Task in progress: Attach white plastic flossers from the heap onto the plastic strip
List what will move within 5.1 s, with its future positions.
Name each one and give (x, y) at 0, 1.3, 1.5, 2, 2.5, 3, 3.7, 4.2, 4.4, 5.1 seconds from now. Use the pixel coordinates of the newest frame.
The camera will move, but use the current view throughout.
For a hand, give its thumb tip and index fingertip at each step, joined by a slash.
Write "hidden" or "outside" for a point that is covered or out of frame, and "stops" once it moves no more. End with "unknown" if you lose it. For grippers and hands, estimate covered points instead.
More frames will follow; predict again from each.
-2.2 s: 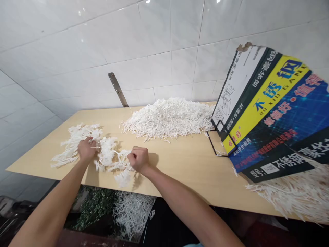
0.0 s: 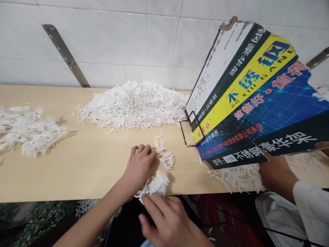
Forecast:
branched white plastic strip with flossers: (156, 177) (131, 173) (130, 175) (135, 182) (134, 176) (133, 178) (136, 176) stops
left hand: (156, 159)/(154, 159) (146, 138)/(146, 140) (145, 138)/(144, 141) (146, 148)/(150, 150) (145, 138)/(148, 140) (145, 145)/(141, 149) (146, 138)/(149, 138) (145, 137)/(147, 140) (145, 136)/(146, 141) (149, 146)/(151, 135)
right hand: (147, 212)/(144, 199) (147, 136)/(147, 138) (145, 137)/(145, 138) (147, 145)/(148, 149) (147, 139)/(148, 142) (147, 145)/(150, 150) (148, 137)/(149, 142) (145, 141)/(148, 144) (145, 139)/(150, 145) (150, 135)/(151, 140)

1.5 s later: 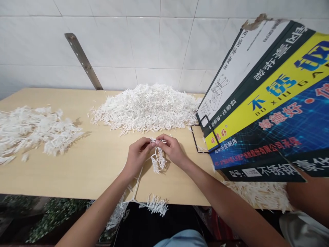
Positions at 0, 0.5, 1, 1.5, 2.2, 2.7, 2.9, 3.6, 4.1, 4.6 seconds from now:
branched white plastic strip with flossers: (140, 180) (145, 188) (144, 181) (143, 183) (146, 182) (146, 183) (146, 181) (147, 183) (148, 182) (150, 183)
left hand: (156, 143)/(154, 145) (157, 153)/(160, 155) (155, 142)/(158, 145) (155, 149)/(151, 153) (157, 143)/(159, 143) (156, 141)/(157, 144) (155, 140)/(156, 145) (159, 151)/(161, 139) (159, 142)/(159, 144) (150, 133)/(157, 127)
right hand: (155, 142)/(156, 142) (157, 150)/(158, 154) (157, 144)/(158, 146) (157, 150)/(160, 154) (158, 141)/(159, 146) (155, 145)/(157, 148) (155, 143)/(159, 149) (161, 140)/(161, 145) (156, 142)/(163, 149) (157, 143)/(158, 150)

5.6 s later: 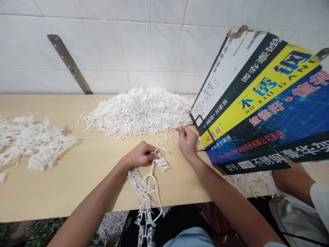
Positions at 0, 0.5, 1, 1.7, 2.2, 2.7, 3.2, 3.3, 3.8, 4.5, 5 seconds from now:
branched white plastic strip with flossers: (151, 191) (153, 187) (154, 182) (150, 183) (151, 175) (153, 178) (152, 179) (151, 179) (152, 177) (151, 178) (149, 180)
left hand: (159, 156)/(150, 159) (159, 151)/(151, 158) (160, 144)/(150, 151) (159, 146)/(148, 151) (161, 144)/(154, 152) (160, 141)/(152, 150) (159, 141)/(152, 149) (159, 141)/(152, 150) (157, 140)/(158, 142) (163, 144)/(155, 151) (161, 145)/(153, 151)
right hand: (177, 129)/(173, 132) (158, 140)/(162, 148) (166, 132)/(163, 129) (176, 128)/(173, 134) (166, 130)/(164, 136) (161, 140)/(159, 139) (162, 138)/(158, 132) (161, 138)/(161, 144) (166, 133)/(163, 128) (165, 134)/(165, 140) (164, 135)/(165, 143)

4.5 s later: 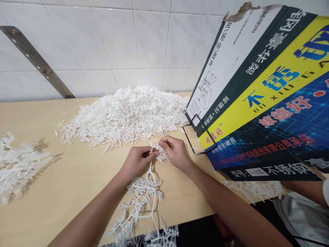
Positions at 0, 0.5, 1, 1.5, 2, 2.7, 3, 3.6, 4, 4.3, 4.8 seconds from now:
branched white plastic strip with flossers: (147, 198) (144, 200) (144, 199) (143, 200) (142, 199) (144, 196) (144, 197) (143, 198) (144, 193) (144, 195) (140, 191)
left hand: (158, 152)/(149, 161) (156, 153)/(147, 161) (155, 152)/(146, 160) (154, 153)/(149, 162) (154, 154)/(150, 162) (151, 147)/(151, 152) (149, 147)/(147, 157) (150, 149)/(146, 158) (149, 145)/(148, 154) (150, 148)/(147, 159) (132, 141)/(133, 148)
right hand: (159, 141)/(160, 148) (159, 141)/(160, 150) (158, 144)/(152, 138) (172, 130)/(166, 131) (178, 128)/(173, 134) (159, 143)/(153, 143) (155, 148)/(160, 155) (173, 132)/(174, 139) (157, 144)/(154, 139) (157, 146)/(161, 155) (166, 134)/(163, 139)

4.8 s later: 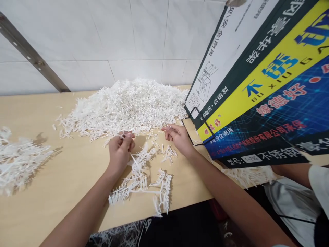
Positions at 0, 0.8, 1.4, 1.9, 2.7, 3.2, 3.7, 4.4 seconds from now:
branched white plastic strip with flossers: (142, 180) (126, 182) (129, 184) (134, 182) (140, 178) (135, 176) (145, 176) (149, 183)
left hand: (132, 133)/(134, 140) (116, 138)/(116, 146) (125, 132)/(125, 142) (138, 131)/(138, 138) (156, 141)/(149, 145) (133, 129)/(132, 127) (148, 136)/(149, 140) (158, 150)/(154, 159)
right hand: (166, 127)/(163, 132) (168, 140)/(166, 146) (152, 160)/(145, 161) (148, 158)/(147, 152) (162, 132)/(158, 140) (157, 142)/(155, 139) (163, 131)/(161, 134) (157, 139)/(159, 145)

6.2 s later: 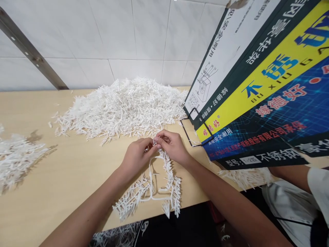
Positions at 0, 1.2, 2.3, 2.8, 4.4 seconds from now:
left hand: (157, 146)/(154, 152) (154, 139)/(153, 136) (156, 140)/(151, 143) (155, 136)/(152, 141) (150, 135)/(154, 138)
right hand: (154, 138)/(155, 141) (164, 129)/(162, 125) (163, 130)/(161, 128) (153, 141)/(153, 143) outside

